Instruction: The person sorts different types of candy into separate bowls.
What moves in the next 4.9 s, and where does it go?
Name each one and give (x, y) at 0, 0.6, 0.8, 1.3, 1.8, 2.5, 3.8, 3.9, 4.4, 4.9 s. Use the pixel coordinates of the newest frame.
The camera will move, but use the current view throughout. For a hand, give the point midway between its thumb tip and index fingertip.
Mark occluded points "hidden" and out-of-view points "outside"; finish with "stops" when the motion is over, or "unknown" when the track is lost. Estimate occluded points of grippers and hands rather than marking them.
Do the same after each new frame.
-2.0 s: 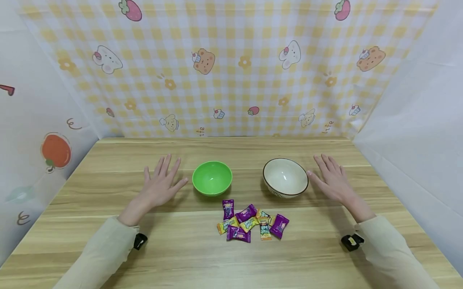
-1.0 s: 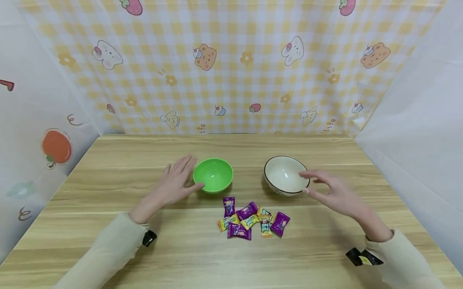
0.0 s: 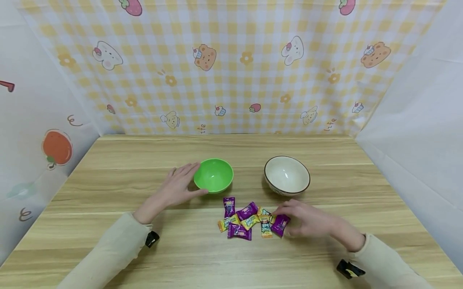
purple wrapped candy: (280, 225) (280, 226) (281, 226) (281, 224) (286, 218) (282, 186) (239, 171) (236, 170) (225, 169) (212, 182)
right hand: (278, 225) (278, 230) (277, 230) (276, 230) (280, 219) (276, 183) (234, 167) (231, 166) (221, 165) (226, 165)

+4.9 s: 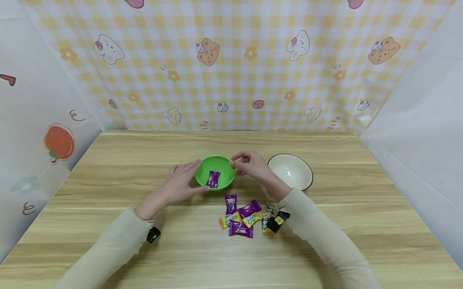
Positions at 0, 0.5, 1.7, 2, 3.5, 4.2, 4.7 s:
purple wrapped candy: (250, 209) (250, 209) (249, 210) (250, 209) (249, 199) (247, 177) (238, 163)
right hand: (228, 162) (236, 181) (246, 211) (247, 212) (245, 199) (243, 177) (234, 163)

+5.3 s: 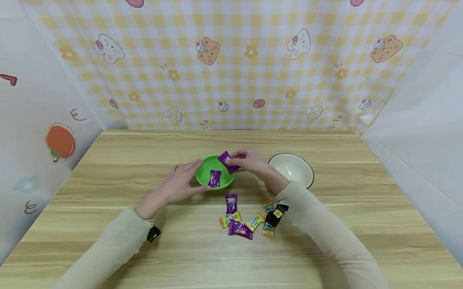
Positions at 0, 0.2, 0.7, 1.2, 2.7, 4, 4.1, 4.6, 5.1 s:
purple wrapped candy: (229, 162) (226, 163) (222, 177) stops
purple wrapped candy: (231, 203) (231, 203) (231, 203) (231, 203) (231, 204) (239, 202) (239, 202) (244, 190) (244, 176)
right hand: (224, 161) (222, 162) (225, 161) (234, 171) (229, 195) (231, 194) (233, 193) (236, 182) (238, 167)

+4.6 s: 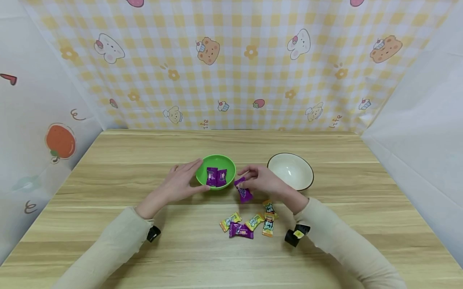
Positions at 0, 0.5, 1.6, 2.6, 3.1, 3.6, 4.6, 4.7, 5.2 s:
purple wrapped candy: (244, 189) (244, 176) (227, 165) (214, 176) stops
right hand: (236, 181) (238, 166) (221, 156) (229, 167) (237, 196) (239, 214) (235, 229) stops

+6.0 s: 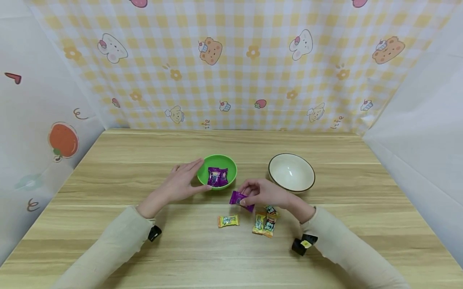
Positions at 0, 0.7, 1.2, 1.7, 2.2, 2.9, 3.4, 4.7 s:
purple wrapped candy: (242, 201) (236, 170) (226, 163) (221, 176) stops
right hand: (237, 200) (231, 168) (226, 161) (229, 159) (243, 158) (286, 164) (300, 171) (300, 174)

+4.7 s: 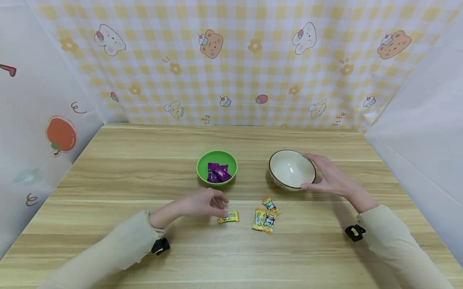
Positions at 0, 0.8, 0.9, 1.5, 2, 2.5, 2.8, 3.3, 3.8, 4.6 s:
yellow wrapped candy: (229, 217) (230, 215) (231, 215) (247, 200) (260, 185) (270, 174) (280, 168) (288, 168) (289, 174) (289, 174)
left hand: (225, 211) (226, 221) (227, 220) (245, 205) (258, 189) (269, 178) (278, 173) (286, 171) (283, 171) (262, 201)

